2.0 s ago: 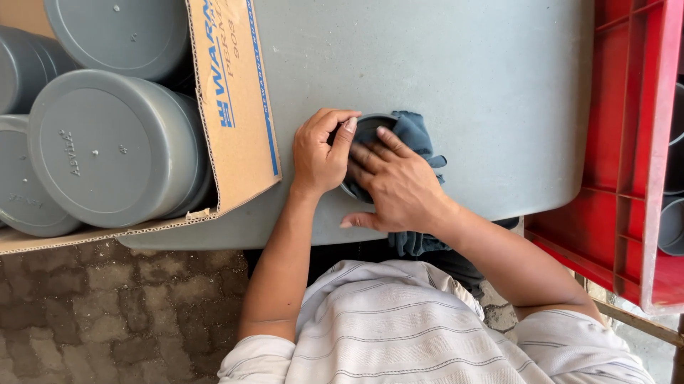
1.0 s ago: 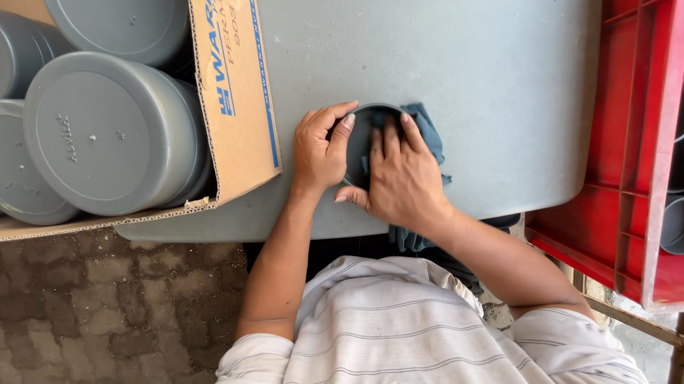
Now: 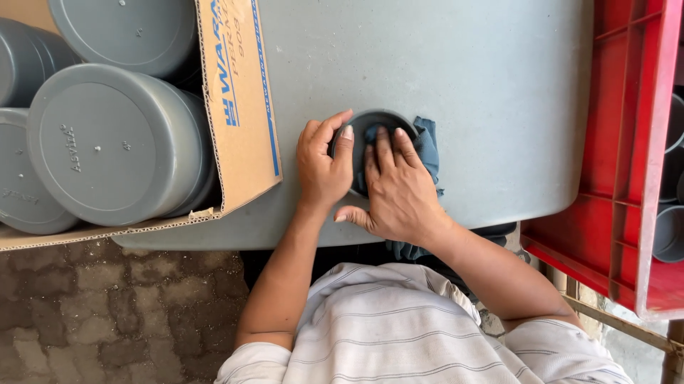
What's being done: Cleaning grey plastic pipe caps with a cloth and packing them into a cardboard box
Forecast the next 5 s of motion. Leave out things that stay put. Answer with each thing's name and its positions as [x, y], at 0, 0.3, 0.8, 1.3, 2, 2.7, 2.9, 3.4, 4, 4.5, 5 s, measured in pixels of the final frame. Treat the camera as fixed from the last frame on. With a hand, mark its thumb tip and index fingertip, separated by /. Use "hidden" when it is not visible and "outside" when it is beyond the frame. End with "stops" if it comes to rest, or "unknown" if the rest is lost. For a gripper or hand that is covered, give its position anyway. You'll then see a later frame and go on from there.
grey plastic pipe cap: [376, 154] [372, 155] [371, 153] [377, 153] [374, 161] [366, 163] [373, 161] [368, 157] [379, 152] stops
dark teal cloth: [426, 149] [414, 143] [424, 144] [431, 155] [423, 154] [407, 153] [421, 154] [411, 146] [425, 164] [420, 145] [425, 148]
right hand: [331, 222]/[371, 150] [326, 226]/[347, 156] [329, 219]/[363, 141] [323, 216]/[379, 145] [323, 222]/[350, 146] [325, 241]/[341, 175] [328, 209]/[363, 142] [320, 226]/[337, 155] [318, 224]/[378, 169] [331, 221]/[347, 162] [319, 204]/[357, 134]

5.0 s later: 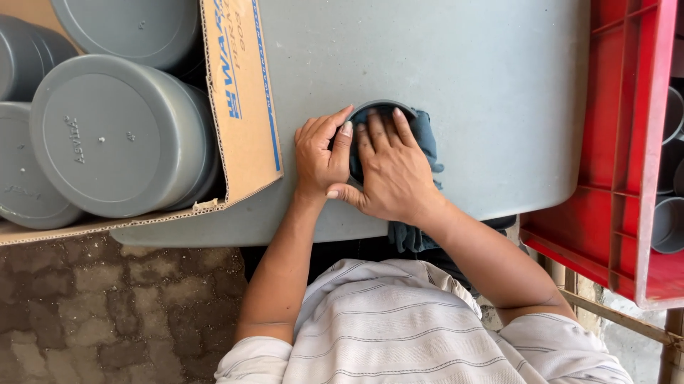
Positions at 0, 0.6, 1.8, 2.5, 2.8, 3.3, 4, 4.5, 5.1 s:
grey plastic pipe cap: [382, 144] [383, 141] [379, 152] [378, 151] [378, 155] [372, 155] [379, 152] [380, 157] [379, 145]
dark teal cloth: [425, 141] [431, 149] [421, 138] [432, 146] [425, 144] [414, 142] [432, 145] [433, 145] [434, 153]
left hand: [347, 126]/[353, 109] [343, 125]/[348, 109] [351, 126]/[353, 105] [350, 130]/[357, 112] [355, 139]/[365, 110] [353, 130]/[360, 110] [368, 137]/[358, 119] [357, 133]/[362, 120] [344, 125]/[350, 111]
right hand: [321, 198]/[358, 128] [330, 211]/[383, 150] [337, 226]/[349, 160] [337, 210]/[370, 141] [335, 213]/[362, 145] [327, 230]/[341, 158] [342, 210]/[376, 141] [342, 207]/[371, 140] [334, 207]/[383, 149]

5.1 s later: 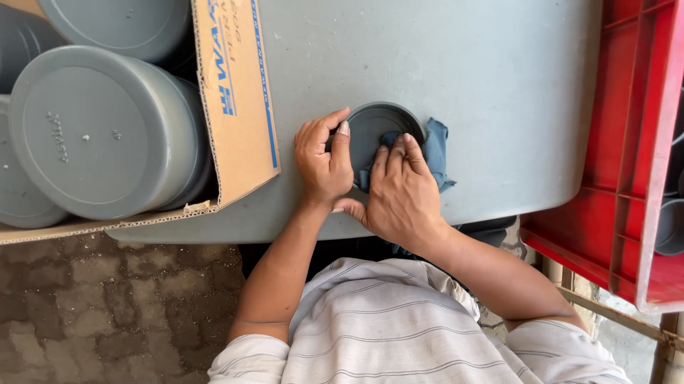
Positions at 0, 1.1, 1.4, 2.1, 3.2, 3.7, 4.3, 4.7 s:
grey plastic pipe cap: [379, 146] [375, 149] [378, 145] [371, 145] [372, 143] [354, 122] [365, 119] [362, 127]
dark teal cloth: [435, 155] [433, 141] [418, 138] [417, 135] [417, 129] [430, 131] [452, 91] [452, 91]
left hand: [344, 125]/[349, 111] [342, 119]/[352, 99] [340, 120]/[350, 100] [336, 114]/[342, 99] [339, 117]/[348, 101] [305, 118]/[304, 94] [359, 172]/[309, 100] [355, 179]/[301, 108]
right hand: [332, 208]/[383, 149] [340, 209]/[376, 140] [335, 228]/[347, 165] [331, 232]/[341, 158] [345, 209]/[373, 185] [407, 129]/[425, 78] [375, 173]/[399, 84] [371, 184]/[403, 83]

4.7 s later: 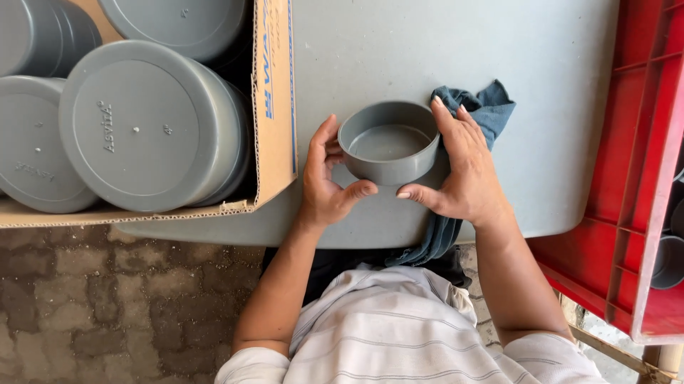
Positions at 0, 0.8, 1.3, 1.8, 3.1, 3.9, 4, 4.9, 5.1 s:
grey plastic pipe cap: [388, 142] [410, 149] [449, 180] [83, 141] outside outside stops
smaller grey plastic pipe cap: hidden hidden outside outside outside outside outside [109, 7] [123, 15]
left hand: [377, 191]/[329, 118] [399, 215]/[340, 129] [436, 303]/[321, 163] outside outside outside outside outside/[23, 55] [17, 38]/[42, 62]
right hand: [393, 198]/[435, 103] [434, 141]/[457, 91] [526, 270]/[555, 72] unknown

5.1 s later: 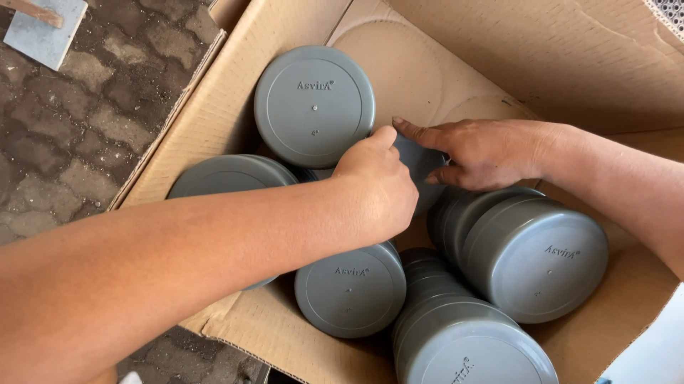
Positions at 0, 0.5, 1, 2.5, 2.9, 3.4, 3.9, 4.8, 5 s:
smaller grey plastic pipe cap: [417, 167] [407, 172] [400, 161] stops
grey plastic pipe cap: outside outside outside outside outside outside outside [363, 304] [347, 288]
left hand: [382, 195]/[370, 205] [370, 205]/[362, 216] [403, 201]/[408, 204] outside outside outside outside outside/[319, 305] [309, 364]/[326, 271]
right hand: [435, 179]/[402, 126] [431, 196]/[408, 167] [462, 214]/[449, 202] outside outside outside outside outside/[383, 292] [371, 376]/[358, 259]

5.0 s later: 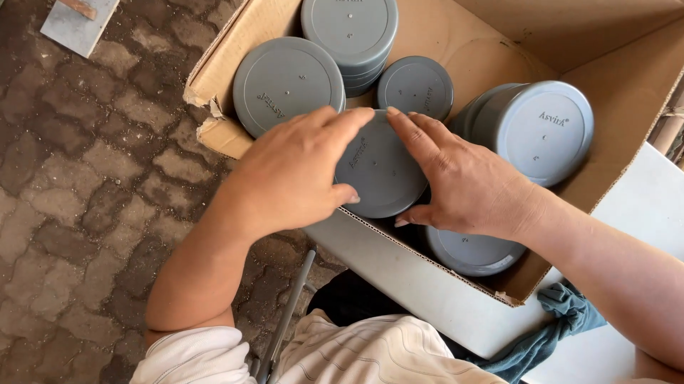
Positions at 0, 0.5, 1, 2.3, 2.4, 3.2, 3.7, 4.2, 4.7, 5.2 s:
grey plastic pipe cap: [378, 163] [382, 169] [389, 169] [370, 176] stops
grey plastic pipe cap: [545, 133] [545, 133] [545, 133] [540, 125] [538, 123] [548, 123] [468, 81] [435, 95] [441, 86] [427, 89]
left hand: [354, 198]/[371, 111] [376, 224]/[401, 120] [403, 218]/[422, 120] [569, 90]/[499, 76] [570, 89]/[500, 81] [562, 111]/[502, 89] [446, 82]/[428, 51] [415, 102]/[420, 61] [403, 63]/[419, 47] [402, 82]/[419, 30]
right hand: [402, 227]/[394, 110] [405, 231]/[416, 112] [437, 244]/[441, 132] [513, 186]/[561, 127] [514, 197]/[558, 125] [526, 188]/[561, 64] [447, 149]/[474, 14] [437, 140]/[442, 79] [452, 130]/[438, 54] [443, 144]/[444, 83]

